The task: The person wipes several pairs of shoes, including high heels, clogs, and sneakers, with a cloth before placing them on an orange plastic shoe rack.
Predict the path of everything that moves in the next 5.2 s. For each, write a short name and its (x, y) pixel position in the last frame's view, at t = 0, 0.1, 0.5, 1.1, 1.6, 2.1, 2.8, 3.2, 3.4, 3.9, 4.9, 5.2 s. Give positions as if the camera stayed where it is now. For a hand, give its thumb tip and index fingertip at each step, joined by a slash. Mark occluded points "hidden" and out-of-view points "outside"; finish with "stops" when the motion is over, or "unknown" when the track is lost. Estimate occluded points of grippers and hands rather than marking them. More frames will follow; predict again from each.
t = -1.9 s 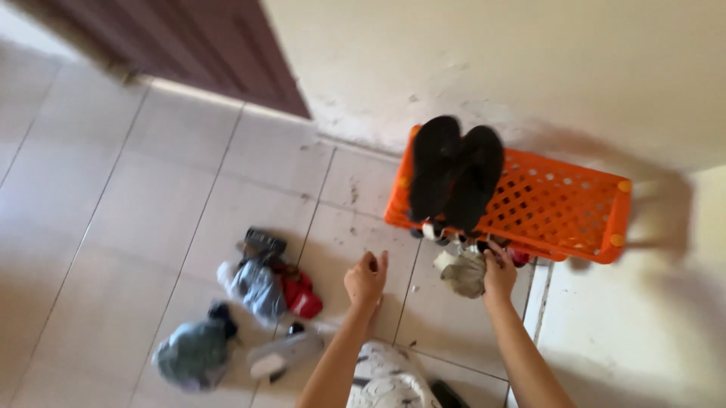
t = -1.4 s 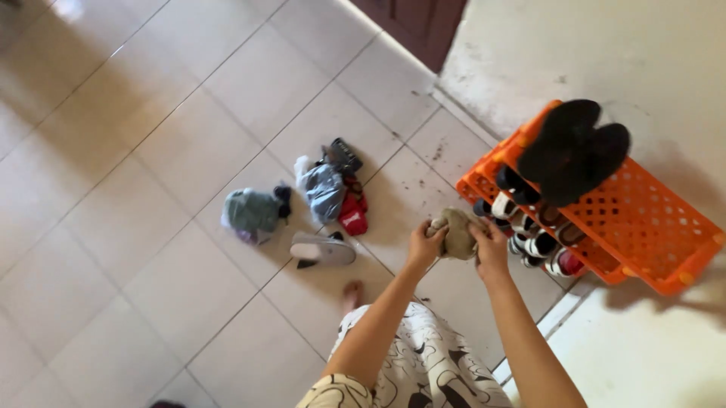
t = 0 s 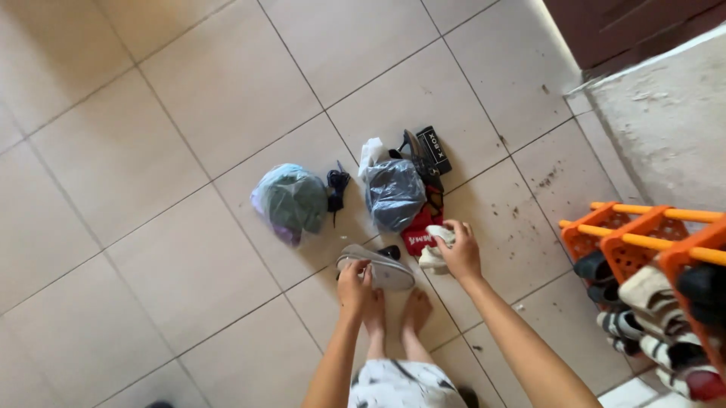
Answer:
beige wiping cloth: (434, 250) (425, 234) (417, 179) (418, 177) (403, 179) (409, 186) (446, 266) outside outside hidden hidden hidden
black high heel with gold buckle: (419, 156) (419, 156) (419, 156) (415, 131) (369, 152) (367, 172) (443, 197) outside outside hidden hidden hidden
black high heel with gold buckle: (380, 255) (380, 255) (380, 255) (365, 223) (357, 219) (367, 227) (371, 265) outside hidden hidden hidden outside
left hand: (368, 264)/(367, 259) (370, 249)/(368, 244) (379, 192)/(376, 182) (342, 233)/(329, 222) (340, 206)/(338, 199) (365, 237)/(355, 218) (368, 303)/(358, 283) outside outside unknown
right hand: (437, 237)/(446, 223) (427, 220)/(438, 202) (415, 165)/(428, 142) (416, 158)/(422, 148) (378, 175)/(380, 170) (382, 190)/(382, 188) (449, 236)/(455, 225) outside outside unknown

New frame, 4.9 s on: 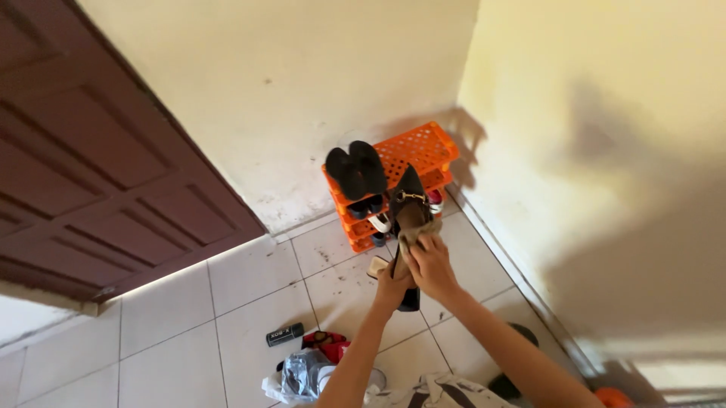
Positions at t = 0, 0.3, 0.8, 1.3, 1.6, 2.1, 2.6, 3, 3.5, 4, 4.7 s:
beige wiping cloth: (417, 235) (478, 240) (461, 236) (518, 248) (543, 252) (540, 238) (546, 205) (507, 216) (583, 183) (557, 173) (543, 188)
black high heel with gold buckle: (408, 215) (434, 201) (445, 218) (517, 218) (548, 220) (563, 211) (544, 198) (510, 188) (505, 204) (515, 222) (494, 212)
black high heel with gold buckle: (394, 283) (424, 275) (429, 283) (475, 277) (502, 274) (508, 261) (495, 254) (486, 260) (474, 272) (451, 247) (435, 240)
left hand: (415, 272)/(397, 257) (445, 267)/(423, 255) (442, 270)/(427, 259) (484, 257)/(481, 261) (508, 249)/(516, 265) (511, 234)/(509, 243) (500, 223)/(501, 237) (473, 217)/(491, 226) (471, 223)/(489, 243) (493, 262)/(470, 244) (473, 253)/(455, 238)
right hand: (404, 257)/(406, 253) (432, 218)/(431, 210) (450, 254)/(447, 244) (514, 267)/(511, 255) (533, 273)/(530, 267) (544, 258)/(536, 248) (538, 225)/(533, 216) (502, 238)/(499, 227) (565, 189)/(561, 171) (564, 194)/(545, 184) (553, 193)/(550, 182)

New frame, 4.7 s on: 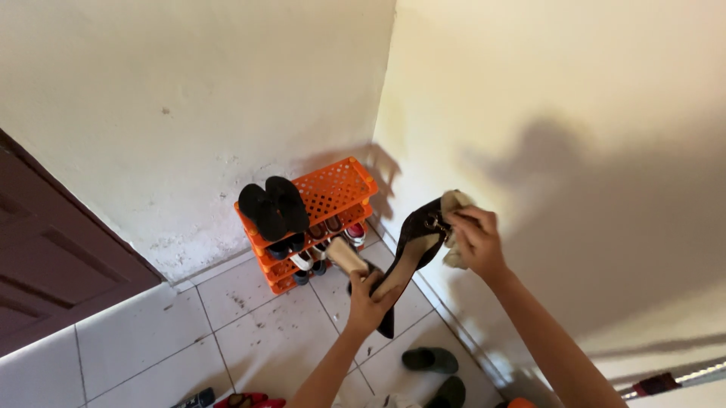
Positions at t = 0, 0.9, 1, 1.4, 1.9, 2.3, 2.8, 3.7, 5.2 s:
beige wiping cloth: (456, 221) (474, 206) (455, 218) (455, 226) (448, 211) (460, 228) (395, 286) (400, 301) (408, 266)
black high heel with gold buckle: (415, 246) (422, 254) (419, 255) (410, 252) (407, 262) (414, 256) (411, 229) (396, 219) (383, 260)
black high heel with gold buckle: (362, 279) (379, 306) (381, 308) (383, 318) (381, 328) (362, 293) (331, 244) (384, 293) (325, 252)
left hand: (400, 289)/(381, 275) (397, 295)/(383, 280) (398, 294)/(388, 278) (391, 291)/(392, 287) (381, 300)/(390, 295) (393, 295)/(375, 282) (380, 271)/(372, 264) (372, 256)/(375, 254) (334, 246)/(332, 247)
right hand: (464, 225)/(461, 215) (476, 214)/(464, 204) (455, 227)/(444, 221) (457, 219)/(446, 209) (444, 230)/(435, 223) (454, 217)/(447, 210) (389, 262)/(382, 251) (411, 253)/(409, 250) (388, 277)/(384, 274)

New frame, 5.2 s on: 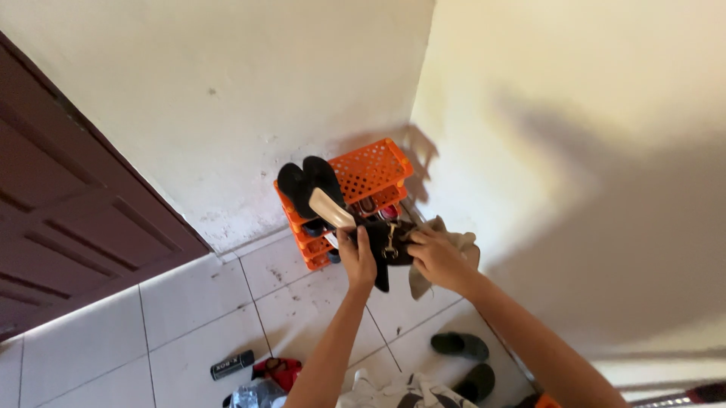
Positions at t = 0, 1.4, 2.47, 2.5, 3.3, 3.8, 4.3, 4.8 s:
beige wiping cloth: (437, 252) (437, 264) (440, 308) (446, 307) (427, 295) (449, 294) (434, 300) (434, 294)
black high heel with gold buckle: (411, 244) (393, 229) (416, 246) (417, 242) (412, 206) (427, 224) (430, 221) (431, 227)
black high heel with gold buckle: (352, 232) (336, 241) (354, 249) (357, 248) (387, 252) (386, 235) (408, 239) (401, 218)
left hand: (361, 227)/(359, 228) (347, 235)/(345, 236) (340, 226)/(345, 231) (339, 228)/(344, 231) (407, 257)/(393, 221) (394, 223)/(375, 215) (423, 235)/(411, 224) (392, 239)/(398, 237)
right hand: (414, 262)/(411, 258) (437, 235)/(429, 225) (430, 268)/(425, 269) (431, 265)/(425, 266) (427, 236)/(416, 233) (427, 251)/(436, 231) (424, 251)/(423, 247) (428, 256)/(421, 238)

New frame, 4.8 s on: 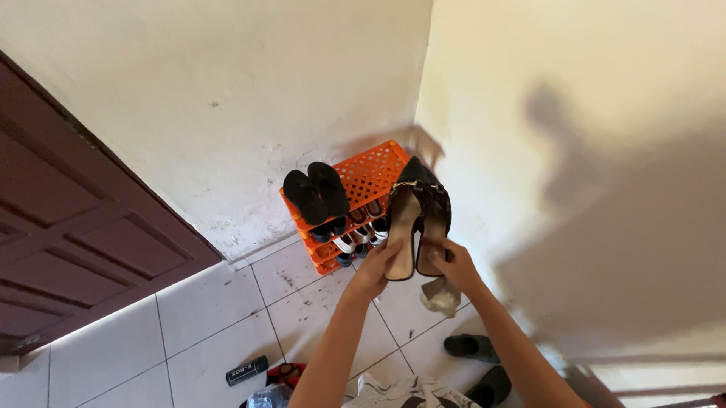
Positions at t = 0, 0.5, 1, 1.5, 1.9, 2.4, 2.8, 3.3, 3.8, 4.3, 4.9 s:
beige wiping cloth: (440, 297) (428, 301) (420, 321) (415, 317) (460, 276) (449, 261) (415, 223) (401, 213) (405, 260) (406, 270) (427, 213)
black high heel with gold buckle: (434, 229) (437, 231) (396, 200) (383, 199) (368, 199) (361, 201) (368, 201) (348, 186) (348, 195) (389, 279) (380, 303)
black high heel with gold buckle: (404, 221) (418, 219) (413, 231) (406, 225) (394, 227) (391, 229) (397, 221) (376, 204) (374, 211) (380, 216) (408, 266)
left hand: (396, 242)/(402, 240) (425, 254)/(421, 228) (405, 240)/(410, 231) (397, 217)/(387, 203) (385, 215)/(370, 206) (385, 218)/(365, 209) (393, 219)/(373, 209) (366, 200)/(360, 190) (359, 203)/(360, 196) (364, 208)/(370, 204) (409, 240)/(408, 231)
right hand: (433, 259)/(425, 241) (420, 273)/(423, 254) (410, 289)/(412, 270) (400, 287)/(418, 249) (463, 245)/(470, 232) (446, 227)/(447, 232) (404, 259)/(399, 235) (386, 246)/(375, 226) (411, 280)/(393, 260) (414, 295)/(397, 279) (440, 232)/(422, 222)

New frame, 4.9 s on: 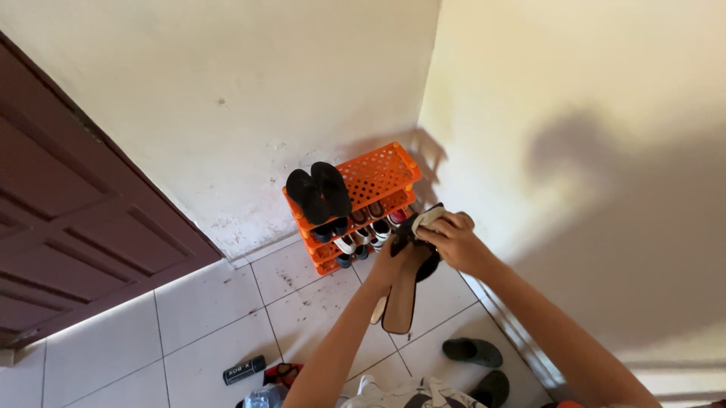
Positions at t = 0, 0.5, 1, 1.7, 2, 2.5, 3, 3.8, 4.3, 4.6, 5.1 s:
beige wiping cloth: (429, 220) (448, 212) (453, 208) (445, 204) (436, 232) (452, 212) (450, 236) (438, 235) (429, 216) (413, 236) (414, 241)
black high heel with gold buckle: (379, 308) (368, 258) (369, 263) (421, 293) (419, 301) (421, 302) (396, 302) (359, 301) (353, 273) (345, 279) (348, 273)
black high heel with gold buckle: (408, 272) (418, 251) (417, 251) (405, 280) (402, 288) (410, 287) (403, 296) (406, 285) (412, 261) (397, 260) (399, 255)
left hand: (410, 246)/(409, 237) (415, 256)/(408, 240) (410, 256)/(403, 241) (404, 250)/(422, 257) (408, 257)/(425, 263) (413, 261)/(426, 270) (412, 265)/(417, 267) (407, 257)/(404, 254) (407, 259)/(397, 250) (396, 266)/(387, 251) (397, 260)/(388, 246)
right hand: (441, 239)/(424, 228) (449, 225)/(429, 217) (453, 227)/(441, 210) (449, 225)/(432, 212) (442, 253)/(427, 251) (455, 224)/(433, 216) (462, 247)/(438, 232) (449, 249)/(424, 246) (430, 236)/(413, 230) (420, 253)/(402, 245) (422, 259)/(408, 253)

